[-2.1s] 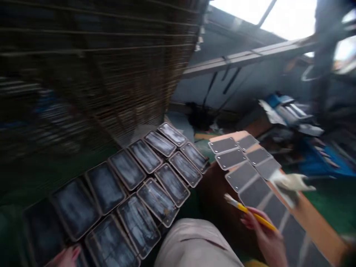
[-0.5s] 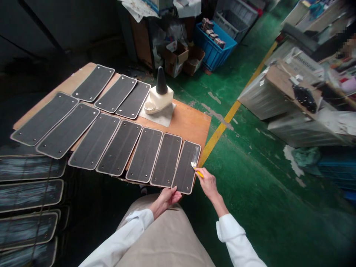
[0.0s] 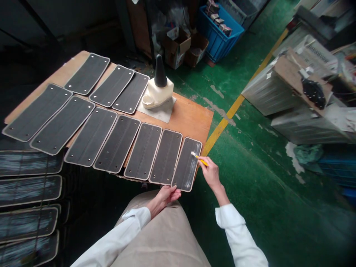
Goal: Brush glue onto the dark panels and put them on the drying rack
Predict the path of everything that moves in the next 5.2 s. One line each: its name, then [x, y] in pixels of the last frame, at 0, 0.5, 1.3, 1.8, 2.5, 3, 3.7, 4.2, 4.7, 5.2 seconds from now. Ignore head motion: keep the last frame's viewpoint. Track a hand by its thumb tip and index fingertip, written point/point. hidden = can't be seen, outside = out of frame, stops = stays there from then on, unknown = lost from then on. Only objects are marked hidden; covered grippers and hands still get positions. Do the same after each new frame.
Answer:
yellow-handled glue brush: [200, 159] [187, 187] [182, 184] [195, 145] [181, 148] [169, 173] [168, 157] [170, 143] [158, 176] [169, 132]
left hand: [178, 185]/[179, 189] [177, 186]/[178, 190] [177, 188]/[177, 190] [178, 188]/[177, 191] [169, 185]/[168, 189] [162, 182]/[161, 187] stops
right hand: [200, 162]/[197, 160] [187, 189]/[184, 187] [182, 185]/[179, 184] [193, 148]/[191, 146] [181, 150]/[179, 149] [169, 177]/[166, 175] [167, 160]/[165, 158] [168, 146]/[167, 145] [158, 177]/[156, 178] [166, 134]/[165, 133]

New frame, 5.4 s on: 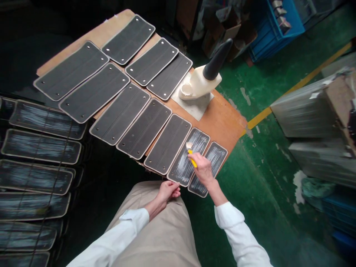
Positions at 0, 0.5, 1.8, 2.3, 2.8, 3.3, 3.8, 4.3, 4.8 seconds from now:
yellow-handled glue brush: [191, 156] [200, 171] [164, 174] [170, 149] [180, 134] [160, 154] [161, 155] [165, 144] [168, 138]
left hand: [181, 182]/[179, 186] [182, 183]/[179, 188] [159, 172]/[157, 176] [159, 172]/[157, 176] [159, 171]/[156, 176] [158, 170]/[156, 175] [152, 167]/[152, 172] [146, 165]/[146, 168] [147, 161]/[144, 166]
right hand: [192, 159]/[188, 157] [196, 178]/[193, 175] [163, 175]/[160, 175] [169, 154]/[167, 151] [179, 134]/[178, 134] [160, 158]/[157, 156] [160, 152]/[160, 154] [167, 140]/[168, 142] [169, 134]/[170, 137]

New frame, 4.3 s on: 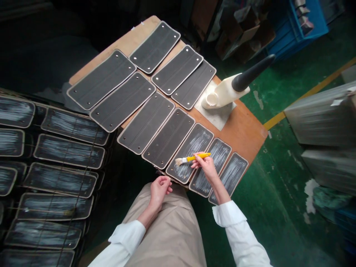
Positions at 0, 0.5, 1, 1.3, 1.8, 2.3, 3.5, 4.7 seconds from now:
yellow-handled glue brush: [192, 158] [195, 152] [212, 135] [190, 169] [197, 167] [214, 160] [220, 95] [222, 109]
left hand: [173, 178]/[171, 180] [173, 173]/[169, 178] [174, 173]/[169, 179] [174, 174]/[169, 178] [176, 175]/[171, 178] [179, 177]/[172, 179] [152, 160]/[149, 166] [153, 158]/[148, 162]
right hand: [196, 154]/[194, 155] [198, 149]/[196, 149] [211, 137]/[209, 134] [189, 174]/[185, 172] [197, 170]/[193, 167] [212, 163]/[209, 159] [216, 94]/[214, 94] [227, 107]/[226, 114]

